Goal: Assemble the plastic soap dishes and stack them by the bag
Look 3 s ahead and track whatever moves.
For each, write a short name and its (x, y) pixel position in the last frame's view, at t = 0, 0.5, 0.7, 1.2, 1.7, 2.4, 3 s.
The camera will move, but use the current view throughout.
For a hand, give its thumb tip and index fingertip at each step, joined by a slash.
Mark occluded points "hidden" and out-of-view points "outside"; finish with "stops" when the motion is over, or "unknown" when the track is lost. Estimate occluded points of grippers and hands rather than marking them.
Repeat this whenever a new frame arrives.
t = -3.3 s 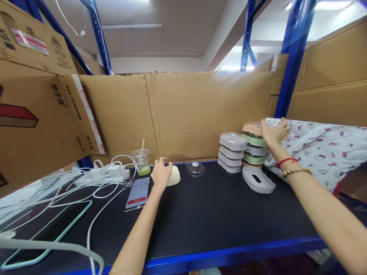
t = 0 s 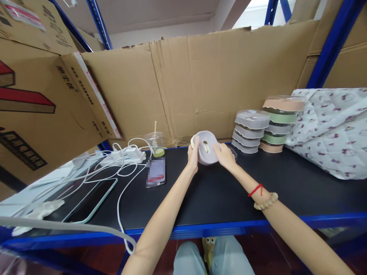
gray slotted soap dish: (206, 147) (212, 156) (211, 157) (203, 158) (208, 161) (213, 131) (252, 109)
clear soap dish lid: (229, 154) (226, 153) (225, 152) (222, 151) (208, 155) (216, 126) (255, 102)
right hand: (213, 144)/(210, 149) (212, 137)/(210, 142) (212, 136)/(210, 146) (213, 155)/(217, 146) (201, 163)/(201, 150) (217, 134)/(221, 121) (259, 99)/(261, 106)

